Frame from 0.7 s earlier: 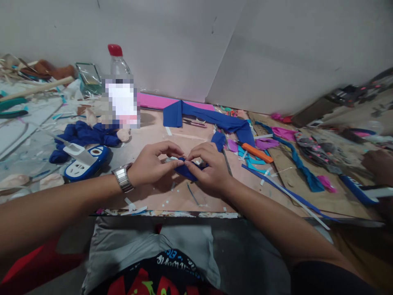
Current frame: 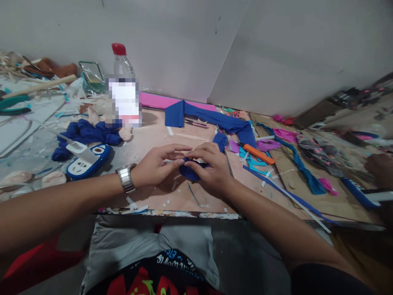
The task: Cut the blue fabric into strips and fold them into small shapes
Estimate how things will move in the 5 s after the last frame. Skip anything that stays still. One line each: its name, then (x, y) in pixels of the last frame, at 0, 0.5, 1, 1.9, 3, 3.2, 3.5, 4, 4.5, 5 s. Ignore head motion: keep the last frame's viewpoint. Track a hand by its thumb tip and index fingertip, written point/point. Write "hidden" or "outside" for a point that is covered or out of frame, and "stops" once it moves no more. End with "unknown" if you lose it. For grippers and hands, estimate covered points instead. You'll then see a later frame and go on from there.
short blue fabric strip: (190, 172) (190, 169) (189, 171) (187, 176) (186, 172) (187, 172) (187, 169) (194, 157) (194, 158) (189, 164)
left hand: (186, 162)/(192, 149) (186, 168)/(191, 153) (185, 163)/(187, 157) (187, 165)/(188, 166) (186, 159)/(186, 161) (186, 163)/(187, 162) (188, 159)/(188, 158) (187, 152)/(177, 160) (185, 150)/(178, 152) (186, 161)/(186, 157)
right hand: (185, 161)/(186, 158) (188, 160)/(191, 159) (187, 161)/(191, 160) (182, 171)/(192, 167) (185, 163)/(191, 165) (186, 162)/(185, 157) (189, 160)/(185, 157) (202, 149)/(202, 145) (199, 150)/(198, 148) (186, 161)/(188, 161)

